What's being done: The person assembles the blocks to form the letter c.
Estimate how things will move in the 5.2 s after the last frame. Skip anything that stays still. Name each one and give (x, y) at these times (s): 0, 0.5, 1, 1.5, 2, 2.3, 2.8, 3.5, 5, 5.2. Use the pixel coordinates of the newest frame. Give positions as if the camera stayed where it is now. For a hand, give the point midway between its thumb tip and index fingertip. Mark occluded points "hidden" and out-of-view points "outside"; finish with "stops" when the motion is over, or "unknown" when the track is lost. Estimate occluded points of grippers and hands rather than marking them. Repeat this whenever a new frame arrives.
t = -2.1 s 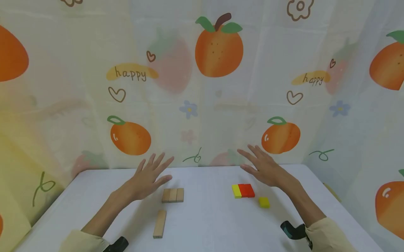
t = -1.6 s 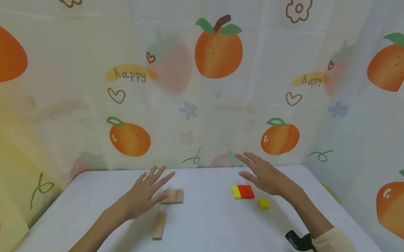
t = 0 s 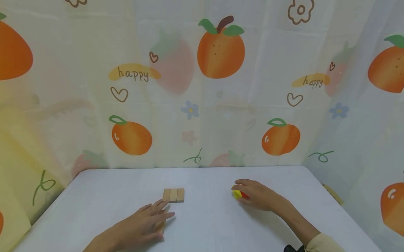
long wooden block: (161, 226) (161, 226) (162, 226) (178, 221) (195, 223) (199, 222) (202, 220) (200, 218) stops
yellow rectangular block: (237, 193) (236, 193) (236, 194) (231, 194) (223, 194) (219, 194) (216, 196) (215, 198) (205, 200) (205, 200)
left hand: (167, 224) (166, 228) (168, 228) (180, 221) (196, 226) (200, 224) (203, 222) (197, 225) (195, 232) (195, 231)
right hand: (233, 195) (230, 193) (230, 193) (222, 193) (216, 195) (212, 195) (208, 197) (213, 197) (201, 201) (200, 201)

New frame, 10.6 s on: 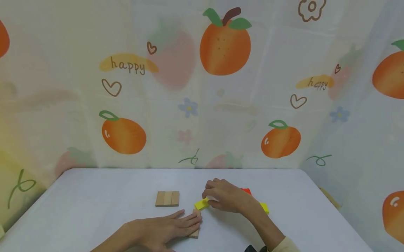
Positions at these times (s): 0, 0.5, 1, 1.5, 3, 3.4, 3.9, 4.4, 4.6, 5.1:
short wooden block: (175, 198) (175, 198) (180, 200) (181, 200) (200, 243) stops
right hand: (202, 200) (188, 204) (181, 203) (180, 200) (201, 240) (199, 242) (200, 244) (198, 248) stops

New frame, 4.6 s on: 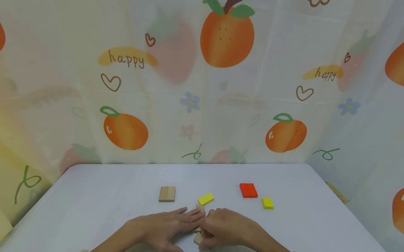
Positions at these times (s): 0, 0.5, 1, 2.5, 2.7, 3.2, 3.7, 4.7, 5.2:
short wooden block: (171, 194) (171, 194) (171, 194) (171, 194) (171, 194) (171, 194) (171, 194) (181, 193) (185, 191)

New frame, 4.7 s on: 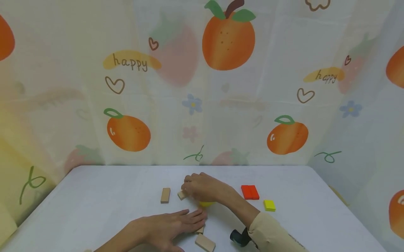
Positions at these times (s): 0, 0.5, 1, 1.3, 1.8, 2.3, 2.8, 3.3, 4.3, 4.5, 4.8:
short wooden block: (183, 194) (187, 192) (205, 188) (216, 188) (220, 195) stops
right hand: (185, 193) (185, 191) (203, 186) (214, 187) (219, 194) (218, 194) (216, 193) (214, 194) (213, 192) (211, 192) (208, 189)

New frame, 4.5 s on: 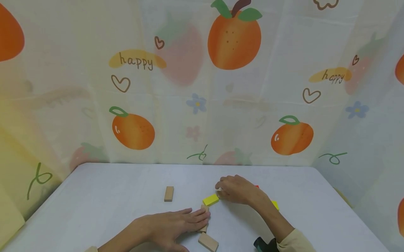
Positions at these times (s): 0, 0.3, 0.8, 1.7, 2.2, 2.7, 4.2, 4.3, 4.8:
short wooden block: (169, 194) (169, 194) (169, 194) (168, 196) (171, 197) (178, 193) (231, 244) (229, 246) (227, 248)
right hand: (215, 191) (211, 189) (189, 193) (168, 197) (168, 197) (176, 192) (227, 244) (226, 248) outside

